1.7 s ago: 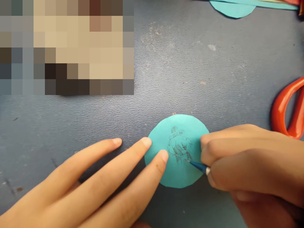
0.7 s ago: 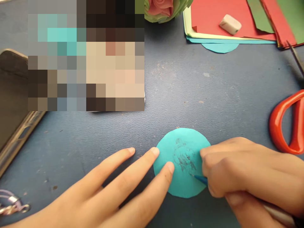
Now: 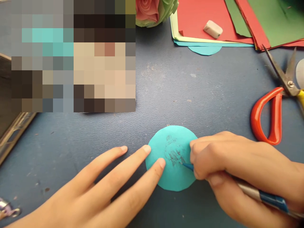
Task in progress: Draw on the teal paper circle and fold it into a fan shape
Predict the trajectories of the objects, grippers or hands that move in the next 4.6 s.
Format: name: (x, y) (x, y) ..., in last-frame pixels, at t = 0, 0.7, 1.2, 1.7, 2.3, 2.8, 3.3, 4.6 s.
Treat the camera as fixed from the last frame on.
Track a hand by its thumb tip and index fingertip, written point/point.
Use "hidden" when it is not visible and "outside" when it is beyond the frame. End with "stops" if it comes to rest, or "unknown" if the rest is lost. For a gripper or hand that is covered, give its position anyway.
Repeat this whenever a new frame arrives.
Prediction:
teal paper circle: (172, 158) (173, 158) (173, 161) (174, 165) (173, 163) (172, 163) (187, 181) (187, 185)
left hand: outside/(164, 194) (152, 220)/(171, 193) (150, 221)/(172, 192) (152, 225)/(171, 196) (145, 215)/(169, 192) (148, 219)/(170, 193) (142, 223)/(184, 211) unknown
right hand: (213, 163)/(208, 186) (209, 168)/(212, 189) (211, 172)/(215, 193) (207, 172)/(206, 187) (209, 169)/(209, 187) (206, 170)/(209, 186) unknown

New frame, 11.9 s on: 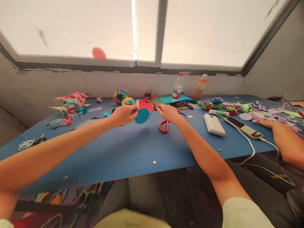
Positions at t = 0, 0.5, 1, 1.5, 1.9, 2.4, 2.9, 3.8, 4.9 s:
teal paper circle: (142, 116) (143, 117) (137, 118) (138, 117) (136, 116) (134, 117) (127, 117) stops
blue and silver drawing compass: (155, 106) (156, 106) (151, 108) (152, 112) (151, 115) (147, 121) (145, 122) (147, 124) (145, 121)
left hand: (137, 113)/(136, 115) (140, 123)/(142, 118) (144, 126)/(147, 118) (144, 125)/(146, 114) (143, 126)/(148, 117) (142, 127)/(144, 123) (148, 129)/(147, 127) (146, 132)/(145, 127) (147, 133)/(145, 129)
right hand: (158, 108)/(160, 111) (161, 110)/(158, 105) (149, 114)/(150, 110) (148, 118)/(148, 117) (150, 115)/(150, 112) (144, 122)/(145, 119) (140, 124)/(144, 122) (138, 123)/(146, 127) (138, 120)/(147, 130)

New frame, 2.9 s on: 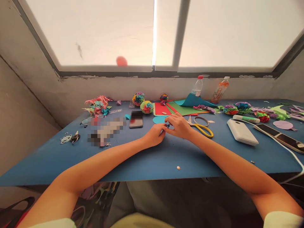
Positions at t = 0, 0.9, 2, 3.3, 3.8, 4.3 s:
teal paper circle: (160, 120) (160, 120) (160, 120) (160, 120) (151, 110) hidden
blue and silver drawing compass: (167, 125) (168, 127) (166, 124) (153, 127) (159, 131) (162, 127)
left hand: (169, 132)/(167, 131) (166, 135)/(165, 131) (168, 137)/(165, 132) (147, 118)/(154, 118) (177, 119)/(172, 121) unknown
right hand: (163, 128)/(166, 125) (161, 127)/(167, 130) (160, 123)/(168, 133) (150, 126)/(154, 128) (155, 127)/(153, 121) (157, 127)/(162, 126)

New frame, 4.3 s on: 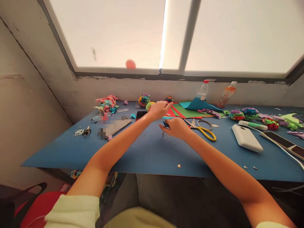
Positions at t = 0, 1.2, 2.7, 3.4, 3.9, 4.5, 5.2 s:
blue and silver drawing compass: (165, 127) (186, 109) (176, 113) stops
right hand: (161, 126)/(165, 126) (184, 107)/(186, 112) (174, 114)/(175, 116) (174, 114)/(175, 118) (172, 115)/(174, 116) (172, 115)/(178, 118) (172, 116)/(177, 119)

